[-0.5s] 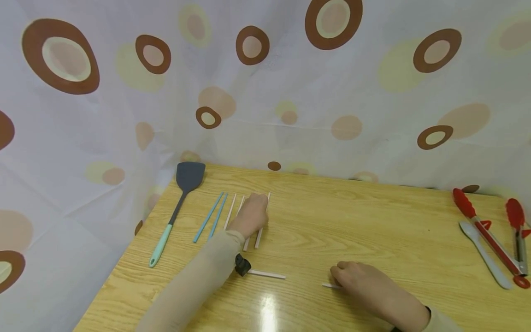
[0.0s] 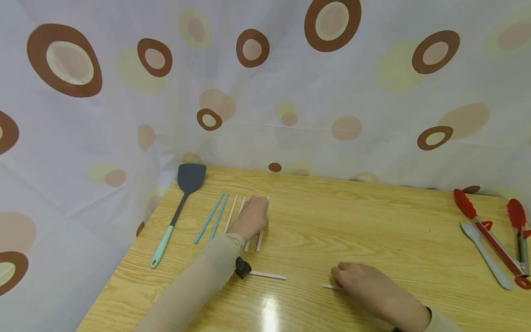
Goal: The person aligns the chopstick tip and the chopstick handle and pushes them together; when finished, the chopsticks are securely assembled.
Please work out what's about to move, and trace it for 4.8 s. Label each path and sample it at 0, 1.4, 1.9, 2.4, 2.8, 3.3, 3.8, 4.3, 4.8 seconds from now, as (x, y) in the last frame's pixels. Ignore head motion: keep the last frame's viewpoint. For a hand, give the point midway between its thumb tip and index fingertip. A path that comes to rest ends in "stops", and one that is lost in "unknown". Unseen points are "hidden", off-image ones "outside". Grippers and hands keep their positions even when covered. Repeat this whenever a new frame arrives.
white chopstick handle: (268, 275) (286, 256) (296, 229) (305, 232) (307, 235) (309, 237) (310, 234) (309, 239) (300, 244)
white chopstick tip: (334, 288) (335, 256) (331, 231) (330, 235) (329, 238) (329, 240) (328, 237) (327, 230) (317, 211)
left hand: (271, 213) (293, 254) (308, 228) (312, 231) (311, 234) (313, 236) (312, 233) (314, 239) (314, 233)
right hand: (343, 281) (338, 254) (338, 233) (337, 235) (336, 239) (335, 240) (334, 238) (332, 227) (324, 207)

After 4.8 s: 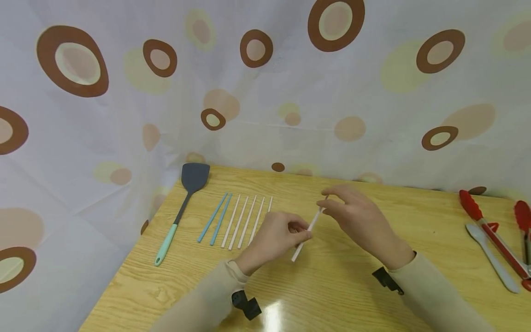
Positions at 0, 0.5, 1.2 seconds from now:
white chopstick handle: (302, 243) (293, 248) (281, 243)
white chopstick tip: (319, 211) (299, 219) (285, 220)
left hand: (316, 232) (305, 228) (291, 230)
right hand: (327, 207) (308, 210) (293, 213)

